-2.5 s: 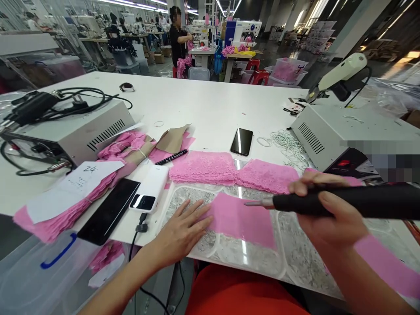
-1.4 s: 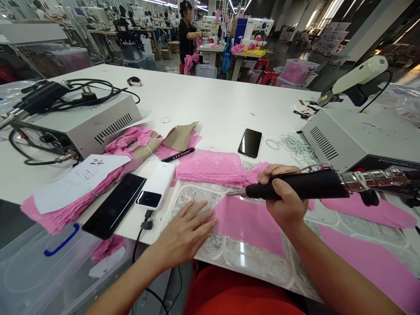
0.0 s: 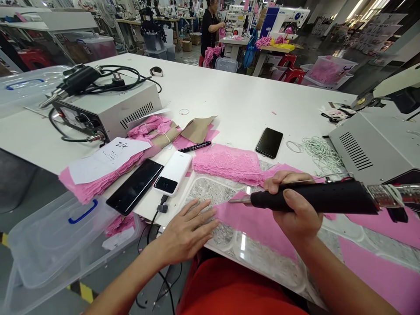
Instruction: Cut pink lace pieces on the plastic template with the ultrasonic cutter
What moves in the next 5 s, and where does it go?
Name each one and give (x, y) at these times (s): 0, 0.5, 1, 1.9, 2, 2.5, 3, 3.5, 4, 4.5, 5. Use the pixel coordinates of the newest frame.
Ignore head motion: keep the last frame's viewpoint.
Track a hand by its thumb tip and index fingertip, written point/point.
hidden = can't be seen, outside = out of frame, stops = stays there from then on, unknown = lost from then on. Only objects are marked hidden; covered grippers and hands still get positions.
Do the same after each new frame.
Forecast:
black ultrasonic cutter handpiece: (323, 198) (310, 202) (297, 202) (390, 207) (388, 207) (380, 204) outside outside outside outside outside
left hand: (208, 233)/(219, 223) (207, 234)/(218, 224) (207, 233)/(218, 223) (208, 227)/(224, 217) (208, 227)/(224, 217) (207, 227)/(224, 218) (207, 227)/(222, 217) (206, 227)/(223, 217) (230, 229)/(249, 226) (293, 236)/(299, 225) (288, 238)/(299, 228)
right hand: (284, 191)/(286, 187) (273, 193)/(273, 189) (262, 195)/(263, 191) (341, 194)/(341, 189) (340, 193)/(341, 188) (330, 190)/(333, 188) (378, 204)/(380, 199) (370, 202)/(376, 199) (419, 223)/outside outside outside

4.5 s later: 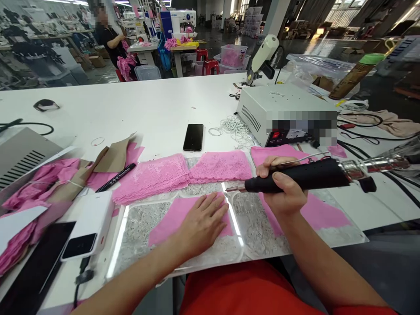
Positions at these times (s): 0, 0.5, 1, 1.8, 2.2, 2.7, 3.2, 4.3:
black ultrasonic cutter handpiece: (305, 177) (300, 177) (296, 176) (313, 175) (310, 177) (306, 177) (305, 177) (311, 183)
left hand: (226, 220)/(229, 207) (224, 223)/(231, 209) (225, 223)/(232, 210) (224, 230)/(232, 216) (225, 233)/(233, 221) (224, 232)/(234, 222) (225, 232)/(235, 222) (223, 252)/(237, 241)
right hand: (274, 175)/(275, 168) (269, 175)/(270, 168) (265, 175)/(266, 168) (279, 174)/(282, 167) (276, 178)/(277, 171) (277, 179)/(274, 173) (272, 180)/(273, 173) (279, 192)/(274, 185)

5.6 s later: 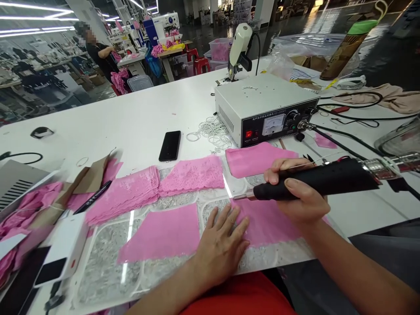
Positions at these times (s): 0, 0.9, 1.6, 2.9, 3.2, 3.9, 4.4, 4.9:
black ultrasonic cutter handpiece: (325, 181) (332, 176) outside outside (407, 190) (399, 192) (360, 192) (351, 206)
left hand: (247, 240)/(250, 219) (243, 237)/(251, 219) (236, 226)/(245, 209) (237, 228)/(245, 211) (237, 229)/(244, 212) (240, 231)/(244, 212) (241, 232)/(244, 214) (243, 256)/(247, 241)
right hand: (287, 181)/(285, 172) (295, 175)/(295, 167) (383, 184)/(386, 176) (380, 185)/(384, 177) (352, 183)/(353, 176) (344, 186)/(345, 179) (316, 187)/(317, 180) (320, 198)/(315, 189)

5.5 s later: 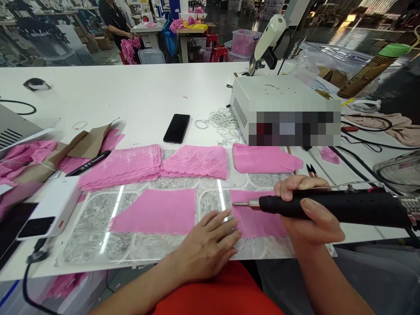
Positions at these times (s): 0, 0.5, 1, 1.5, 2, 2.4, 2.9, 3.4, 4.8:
black ultrasonic cutter handpiece: (338, 207) (356, 220) (351, 221) outside outside outside outside outside outside
left hand: (236, 249)/(242, 233) (235, 254)/(243, 239) (236, 256)/(243, 240) (230, 224)/(241, 209) (230, 222)/(243, 208) (231, 222)/(243, 208) (230, 222)/(243, 208) (229, 221)/(246, 206) (230, 221)/(250, 207)
right hand: (305, 201)/(302, 192) (325, 215)/(316, 201) (322, 217)/(317, 207) outside outside (416, 222)/(418, 213) (412, 218)/(417, 212) outside outside

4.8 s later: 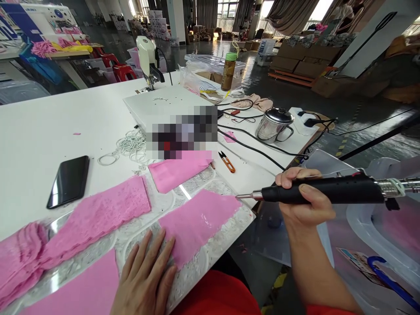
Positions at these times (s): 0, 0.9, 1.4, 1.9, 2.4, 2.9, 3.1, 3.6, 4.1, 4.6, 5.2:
black ultrasonic cutter handpiece: (327, 191) (321, 187) (283, 196) (253, 203) stops
pink lined lace panel: (197, 222) (197, 222) (198, 209) (123, 277) (77, 313) outside outside outside outside outside outside
left hand: (169, 263)/(175, 238) (205, 260)/(211, 244) (238, 211)/(239, 213) (34, 308)/outside outside outside outside outside outside outside (76, 246)/(78, 237)

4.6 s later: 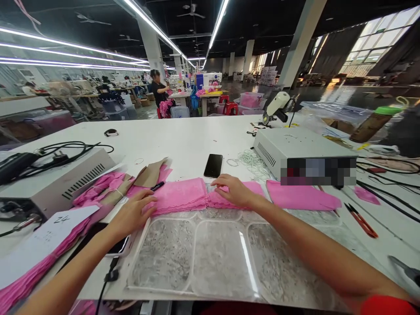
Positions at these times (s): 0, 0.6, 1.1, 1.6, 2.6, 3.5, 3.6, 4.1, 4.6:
sheer pink lace piece: hidden (235, 192) (235, 193) (234, 193) (213, 248) (206, 250) stops
left hand: (158, 206)/(160, 203) (222, 197)/(220, 193) (222, 199)/(221, 194) (224, 194)/(221, 188) (186, 254)/(193, 250) (216, 197)/(214, 193) stops
right hand: (218, 189)/(212, 189) (249, 202)/(247, 205) (249, 199)/(250, 205) (243, 200)/(247, 203) (231, 221)/(227, 224) (219, 198)/(226, 204) (220, 197)/(227, 204) (220, 193)/(226, 198) (220, 198)/(222, 202)

